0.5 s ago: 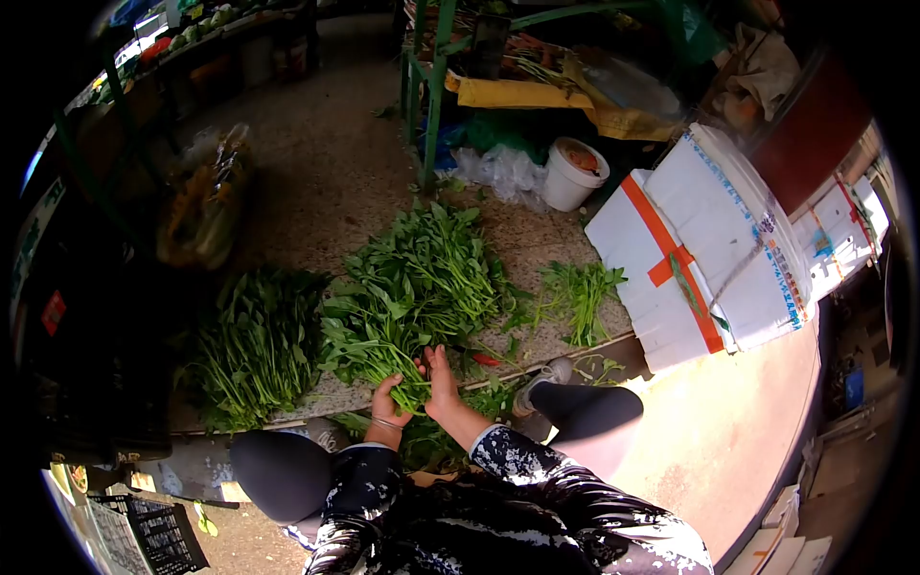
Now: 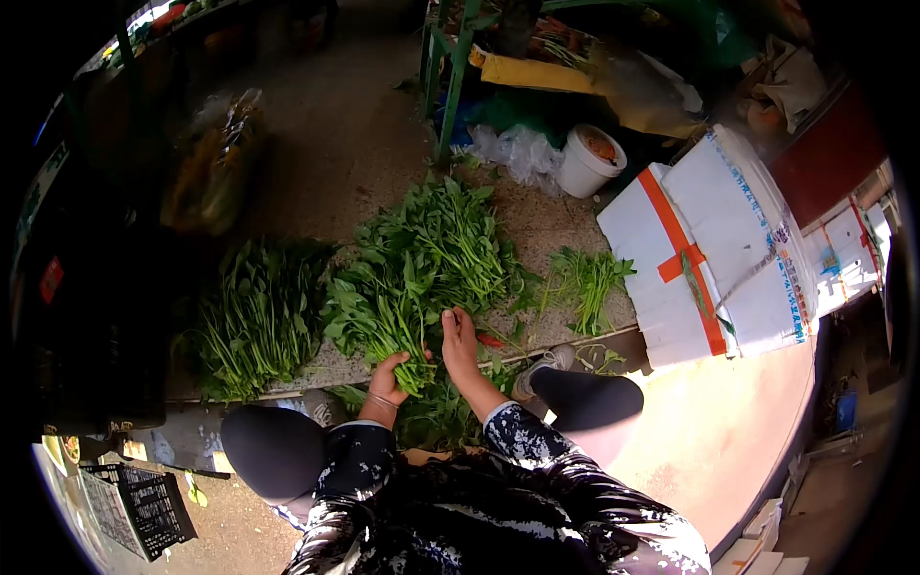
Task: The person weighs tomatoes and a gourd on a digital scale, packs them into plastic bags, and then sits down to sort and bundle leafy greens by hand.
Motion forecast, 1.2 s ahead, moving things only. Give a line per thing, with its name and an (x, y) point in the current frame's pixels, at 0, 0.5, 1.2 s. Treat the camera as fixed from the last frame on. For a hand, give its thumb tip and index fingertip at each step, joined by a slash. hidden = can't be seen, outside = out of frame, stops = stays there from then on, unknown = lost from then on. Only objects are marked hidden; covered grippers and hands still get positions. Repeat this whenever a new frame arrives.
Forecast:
bunch of leafy greens: (382, 326) (381, 313) (346, 321)
left hand: (408, 350)/(419, 341) (421, 370)/(420, 356) (377, 364)/(380, 347)
right hand: (445, 313)/(453, 310) (395, 320)/(427, 315) (356, 325)/(382, 297)

